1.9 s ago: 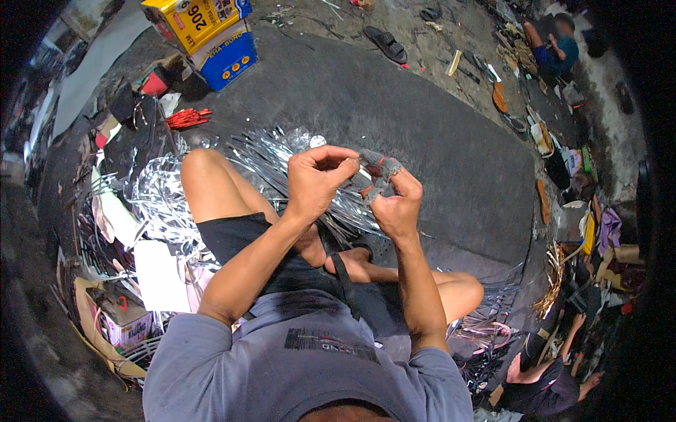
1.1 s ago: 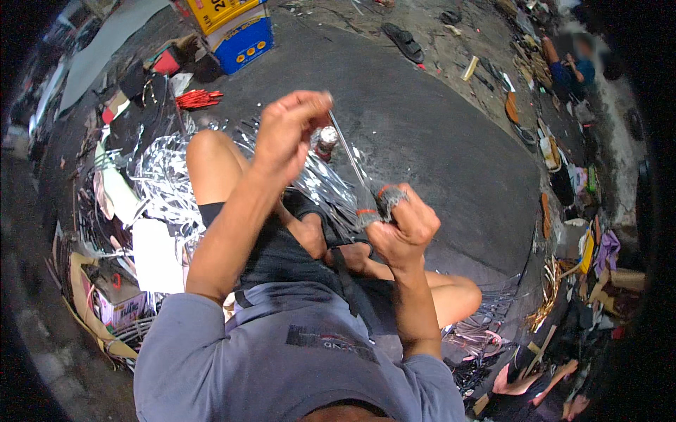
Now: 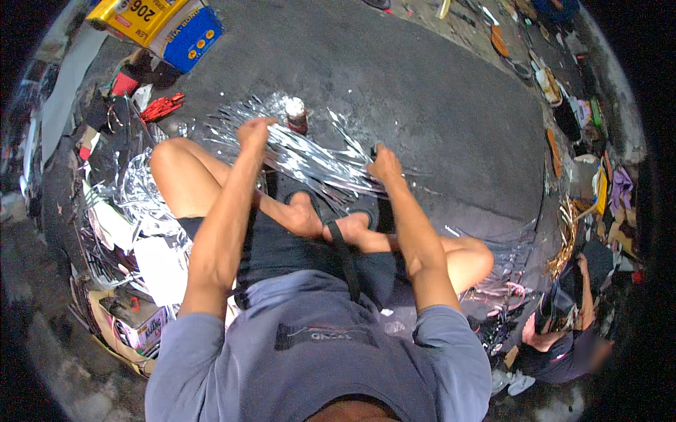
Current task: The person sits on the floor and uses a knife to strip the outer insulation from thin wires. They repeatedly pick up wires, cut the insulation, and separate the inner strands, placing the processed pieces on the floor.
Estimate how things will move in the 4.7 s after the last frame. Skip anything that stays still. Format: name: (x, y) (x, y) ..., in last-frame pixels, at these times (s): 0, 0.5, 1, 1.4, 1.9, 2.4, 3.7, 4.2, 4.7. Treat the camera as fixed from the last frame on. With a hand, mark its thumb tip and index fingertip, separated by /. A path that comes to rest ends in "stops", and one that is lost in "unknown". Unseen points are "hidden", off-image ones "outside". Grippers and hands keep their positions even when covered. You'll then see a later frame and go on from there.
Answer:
long silver strip: hidden (351, 165) (323, 132) (233, 103) (354, 114) (240, 122) (278, 124) hidden hidden
small bunch of silver strips: (354, 145) (361, 140) (390, 115) (496, 162) (388, 107) (472, 179) (329, 144) (270, 122) (243, 125)
left hand: (274, 120)/(267, 120) (352, 165)/(344, 160) (315, 110)/(324, 108) (191, 90)/(202, 86) (391, 109)/(394, 109) (205, 67)/(212, 69) (219, 71)/(254, 52) (220, 56)/(253, 48) (164, 85)/(179, 82)
right hand: (372, 163)/(380, 151) (379, 157)/(378, 149) (388, 137)/(391, 123) (539, 163)/(539, 152) (386, 139)/(383, 124) (530, 162)/(530, 150) (336, 152)/(319, 147) (293, 140)/(280, 139) (347, 174)/(350, 168)

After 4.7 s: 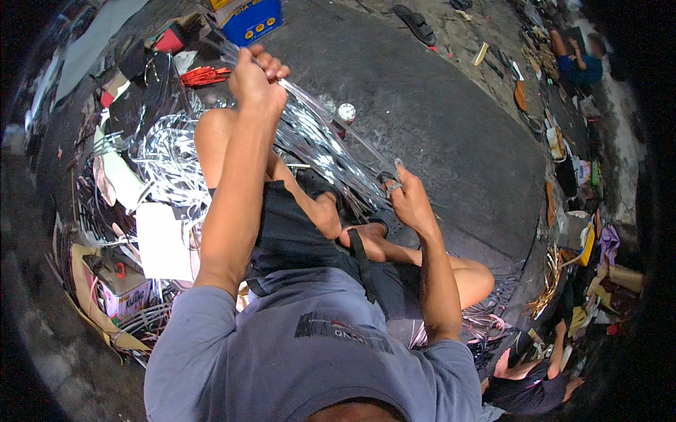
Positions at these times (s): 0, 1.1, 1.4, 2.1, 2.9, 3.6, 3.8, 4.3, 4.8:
large bundle of silver strips: (327, 155) (327, 155) (334, 153) (337, 157) (337, 150) (508, 222) (538, 272) (538, 321) (467, 279)
left hand: (241, 48)/(258, 51) (320, 126)/(312, 117) (322, 127)/(312, 118) (330, 134)/(322, 125) (320, 128)/(333, 146) (490, 186)/(483, 185) (524, 235)/(510, 241) (485, 300)/(464, 311) (414, 332)/(422, 324)
right hand: (389, 182)/(389, 177) (350, 195)/(347, 161) (342, 182)/(349, 155) (346, 181)/(350, 156) (342, 172)/(348, 159) (439, 207)/(437, 187) (485, 240)/(489, 227) (544, 309)/(542, 304) (454, 276)/(460, 284)

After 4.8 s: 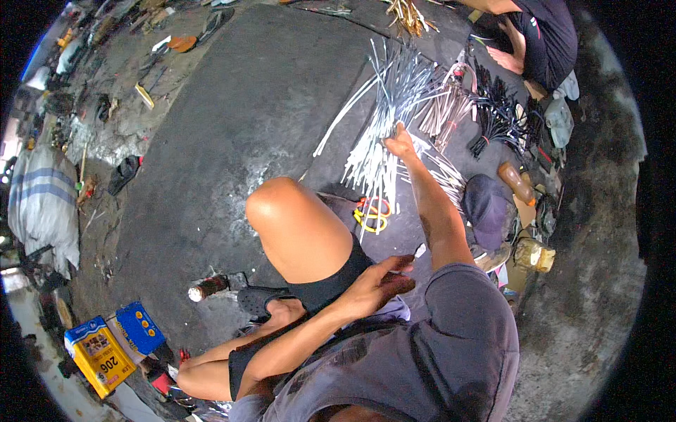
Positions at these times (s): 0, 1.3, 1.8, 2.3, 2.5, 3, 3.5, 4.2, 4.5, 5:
left hand: (408, 282)/(408, 254) (254, 262)/(252, 253) (258, 260)/(257, 253) (253, 267)/(252, 261) (253, 267)/(253, 261) (254, 280)/(255, 274) (263, 289)/(263, 283) (260, 288)/(263, 285) (260, 287)/(262, 283) (261, 283)/(265, 279)
right hand: (385, 139)/(398, 126) (408, 106)/(406, 103) (405, 99)/(411, 99) (415, 105)/(420, 108) (402, 161)/(406, 163) (383, 199)/(393, 199) (367, 205)/(377, 201) (361, 141)/(362, 126) (365, 113)/(374, 97) (371, 126)/(379, 111)

